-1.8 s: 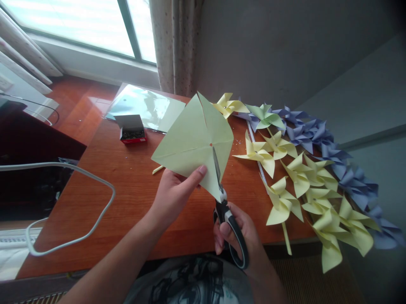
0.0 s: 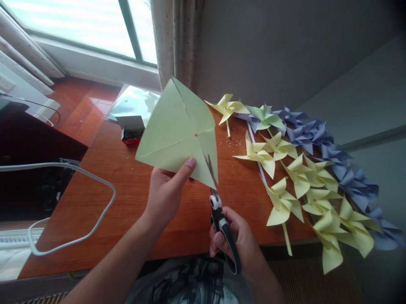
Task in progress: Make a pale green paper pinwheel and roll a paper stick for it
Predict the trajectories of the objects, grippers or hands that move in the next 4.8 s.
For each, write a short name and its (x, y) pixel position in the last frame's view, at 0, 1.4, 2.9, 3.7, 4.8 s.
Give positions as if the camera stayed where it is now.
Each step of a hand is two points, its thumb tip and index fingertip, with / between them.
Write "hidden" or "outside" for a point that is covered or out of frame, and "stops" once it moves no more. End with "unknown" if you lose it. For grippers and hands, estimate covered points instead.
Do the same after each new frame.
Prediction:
pale green paper square: hidden (175, 138) (177, 141) (206, 155) (206, 178)
black and white scissors: (218, 209) (230, 168) (228, 167) (248, 172) (248, 172)
right hand: (211, 236)/(216, 229) (233, 182)/(239, 174) (234, 181)/(238, 174) (234, 168)/(219, 167) (237, 183)/(233, 178)

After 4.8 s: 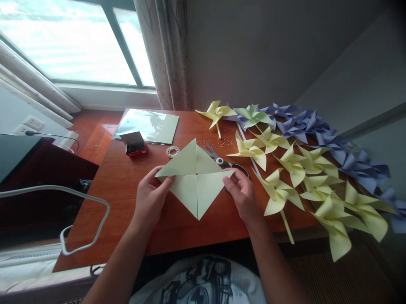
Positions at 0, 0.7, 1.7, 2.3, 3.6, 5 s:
pale green paper square: (196, 177) (195, 172) (198, 186) stops
left hand: (177, 175)/(174, 170) (167, 175)/(166, 156) (206, 164)/(207, 166) (208, 162)/(208, 163) (210, 161)/(208, 165) (209, 160)/(208, 166)
right hand: (223, 177)/(221, 174) (208, 153)/(209, 153) (210, 158)/(207, 157) (210, 160)/(205, 161) stops

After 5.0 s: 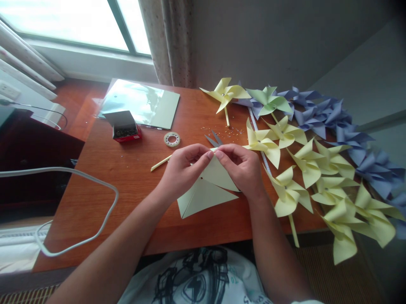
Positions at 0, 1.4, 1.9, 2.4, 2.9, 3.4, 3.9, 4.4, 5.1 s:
left hand: (218, 155)/(214, 162) (218, 157)/(215, 162) (219, 158)/(215, 163) (215, 158)/(214, 165) (215, 157)/(214, 161) (211, 157)/(213, 159) (213, 159)/(213, 160) (213, 157)/(212, 159) (208, 156)/(210, 160)

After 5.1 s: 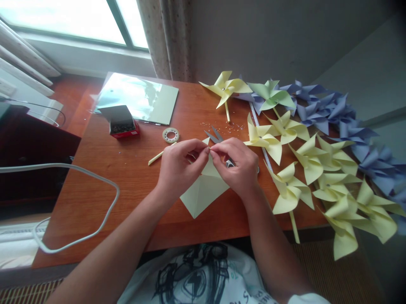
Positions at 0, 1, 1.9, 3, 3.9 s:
right hand: (214, 151)/(210, 154) (216, 150)/(211, 155) (212, 154)/(203, 146) (216, 150)/(216, 152) (217, 150)/(216, 153)

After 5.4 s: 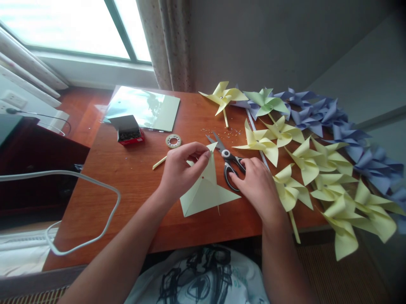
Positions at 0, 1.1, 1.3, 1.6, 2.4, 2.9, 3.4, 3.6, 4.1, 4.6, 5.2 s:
pale green paper square: (205, 184) (208, 172) (209, 172) (210, 173) (209, 174) (209, 174) (205, 177) (204, 178) (201, 183) stops
black and white scissors: (228, 158) (234, 165) (234, 164) (235, 165) (235, 166) (235, 166) (240, 151) (240, 151) (235, 156) (230, 156) (229, 157)
left hand: (210, 155)/(210, 159) (208, 155)/(217, 156) (209, 155)/(216, 158) (211, 155)/(217, 158) (212, 156)/(218, 158) (213, 157)/(218, 161) (209, 152)/(210, 154) (210, 153)/(208, 154) (216, 157)/(210, 155) stops
right hand: (234, 172)/(238, 165) (237, 180)/(247, 167) (238, 180)/(247, 168) (239, 180)/(249, 168) (240, 183)/(250, 169) (241, 180)/(249, 170) (241, 161)/(240, 171) (238, 162)/(238, 168) (236, 173)/(242, 165) (235, 171)/(239, 160) (238, 170)/(238, 160)

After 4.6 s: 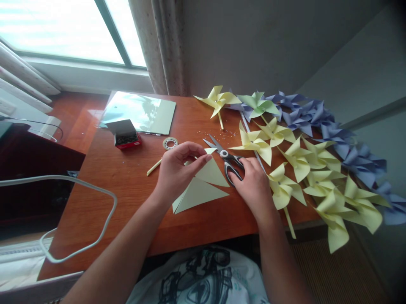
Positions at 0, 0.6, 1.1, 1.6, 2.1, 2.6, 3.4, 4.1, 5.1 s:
pale green paper square: (200, 182) (201, 182) (201, 180) (199, 181) (202, 162) (204, 157) (201, 177) (201, 188) (202, 188)
left hand: (214, 158)/(205, 156) (212, 157)/(206, 157) (209, 156)/(206, 153) (209, 156)/(207, 157) (195, 147)/(197, 146) (192, 141)/(186, 136) (199, 150)/(197, 151) (211, 162)/(212, 165) (215, 159)/(212, 164)
right hand: (231, 171)/(235, 161) (234, 170)/(234, 161) (210, 155)/(209, 151) (210, 158)/(210, 157) (225, 148)/(226, 150) (232, 146)/(234, 148) (233, 144)/(232, 145) (213, 157)/(212, 153) (215, 158)/(212, 158)

